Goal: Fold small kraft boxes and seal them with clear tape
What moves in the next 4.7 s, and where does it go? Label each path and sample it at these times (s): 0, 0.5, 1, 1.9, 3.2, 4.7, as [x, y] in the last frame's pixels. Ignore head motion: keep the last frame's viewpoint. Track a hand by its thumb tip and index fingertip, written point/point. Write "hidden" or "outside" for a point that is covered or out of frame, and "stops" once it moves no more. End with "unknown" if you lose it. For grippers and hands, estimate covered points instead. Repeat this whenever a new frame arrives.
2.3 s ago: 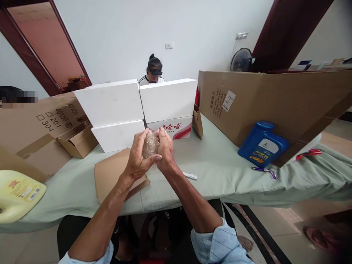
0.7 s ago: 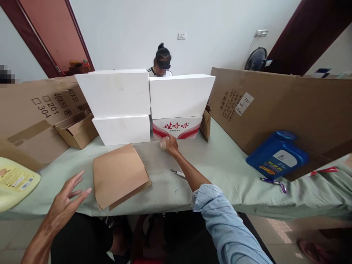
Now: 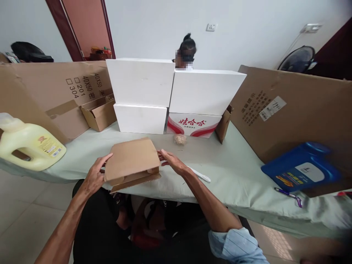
small kraft box: [133, 164] [136, 188] [141, 193] [142, 217] [148, 178] [157, 153]
left hand: [114, 169]/[113, 154] [119, 160]/[119, 164] [118, 167]/[115, 170] [101, 231]/[113, 196] [123, 167]/[116, 140] [148, 172]/[145, 166]
right hand: [160, 148]/[152, 154] [165, 162]/[162, 147] [165, 179]/[159, 174] [189, 196]/[182, 197] [171, 171]/[177, 147] [193, 162]/[190, 157]

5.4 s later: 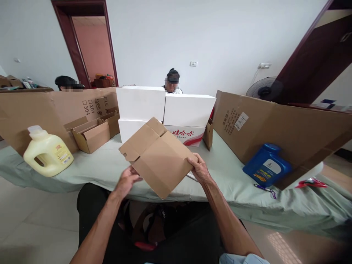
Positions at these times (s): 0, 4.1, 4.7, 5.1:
small kraft box: [158, 158] [214, 134] stops
small kraft box: [92, 136] [99, 134] [137, 156] [147, 171]
left hand: [140, 176]/[138, 167] [91, 136]/[91, 135] [111, 154]/[108, 159] [131, 167]/[126, 169]
right hand: [187, 158]/[190, 156] [194, 168]/[193, 168] [164, 171]/[163, 155] [164, 162]/[165, 153]

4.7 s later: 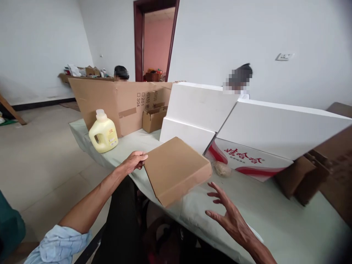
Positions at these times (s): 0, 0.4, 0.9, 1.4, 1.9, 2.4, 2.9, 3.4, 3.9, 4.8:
small kraft box: [177, 170] [187, 197] [193, 203] [192, 194] [190, 195] [189, 198] [190, 200] [191, 202] [193, 202] [195, 196]
white utility knife: [254, 233] [254, 233] [254, 233] [254, 233] [236, 214] [215, 206] [215, 211] [216, 213] [223, 213] hidden
left hand: [150, 157]/[145, 160] [165, 179]/[159, 177] [163, 218]/[172, 197] [168, 209]/[163, 167] [164, 208]/[161, 168] [164, 210]/[163, 170] [164, 211]/[164, 171] [165, 213]/[166, 173] [165, 211]/[166, 173] [167, 219]/[165, 174]
right hand: [207, 205]/[210, 182] [215, 197]/[217, 182] [231, 204]/[212, 197] [225, 201]/[211, 197] [241, 216]/[240, 220] [225, 214]/[218, 213] [226, 218]/[225, 221] [229, 222]/[228, 224] [238, 218]/[245, 231] [234, 205]/[228, 193]

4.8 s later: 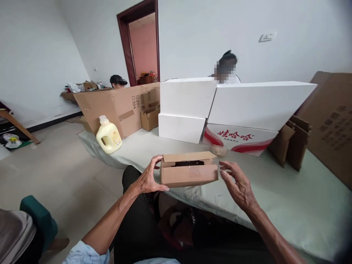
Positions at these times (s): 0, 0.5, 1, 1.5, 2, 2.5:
small kraft box: [189, 169] [186, 170] [184, 171] [184, 169] [189, 177] [193, 176]
left hand: [169, 191]/[163, 157] [165, 168]/[168, 155] [171, 165]/[174, 156] [174, 164]/[175, 162] [164, 179]/[174, 158] [167, 177]/[162, 155]
right hand: [222, 172]/[218, 165] [206, 174]/[208, 171] [188, 168]/[192, 171] [191, 179]/[203, 174] [203, 178]/[198, 167] [223, 170]/[219, 158]

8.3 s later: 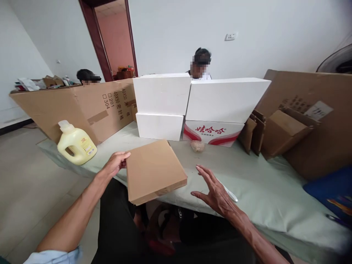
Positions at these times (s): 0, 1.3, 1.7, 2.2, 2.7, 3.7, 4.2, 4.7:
small kraft box: [155, 171] [166, 169] [166, 171] [169, 174] [169, 175] [165, 175] [167, 179] [163, 183]
white utility knife: [229, 194] [217, 182] [197, 179] [187, 183] [188, 187] [206, 176] [213, 187] [238, 206]
left hand: [134, 152]/[129, 159] [148, 188]/[142, 155] [148, 190]/[143, 156] [149, 192]/[146, 157] [150, 192]/[147, 157] [147, 190]/[144, 159] [143, 195]/[140, 159] [141, 188]/[138, 156]
right hand: [194, 188]/[196, 167] [223, 189]/[224, 191] [203, 185]/[200, 185] [193, 188]/[191, 188] [194, 192]/[191, 191] [210, 173]/[210, 179] [216, 186]/[217, 189] [187, 175]/[182, 166]

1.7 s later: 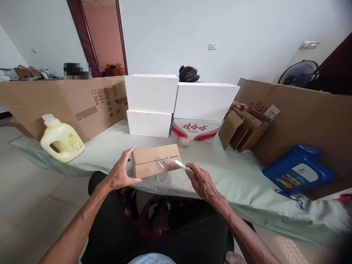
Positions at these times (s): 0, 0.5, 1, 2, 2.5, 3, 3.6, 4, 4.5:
small kraft box: [156, 161] [159, 163] [159, 163] [155, 163] [157, 166] [154, 170] [156, 172] stops
white utility knife: [182, 165] [174, 168] [175, 171] [190, 161] [196, 173] [211, 178] stops
left hand: [139, 178]/[135, 147] [141, 180]/[138, 148] [141, 179]/[139, 148] [139, 177]/[136, 149] [136, 181]/[132, 150] [134, 175]/[130, 148] [159, 164]/[158, 157] [159, 167]/[157, 163] [160, 162]/[159, 169]
right hand: [187, 170]/[185, 170] [179, 173]/[177, 173] [180, 175]/[178, 175] [192, 159]/[193, 165] [198, 172]/[199, 175] [175, 161]/[170, 154] [171, 159]/[166, 159] [170, 157]/[166, 160] [169, 156]/[167, 160]

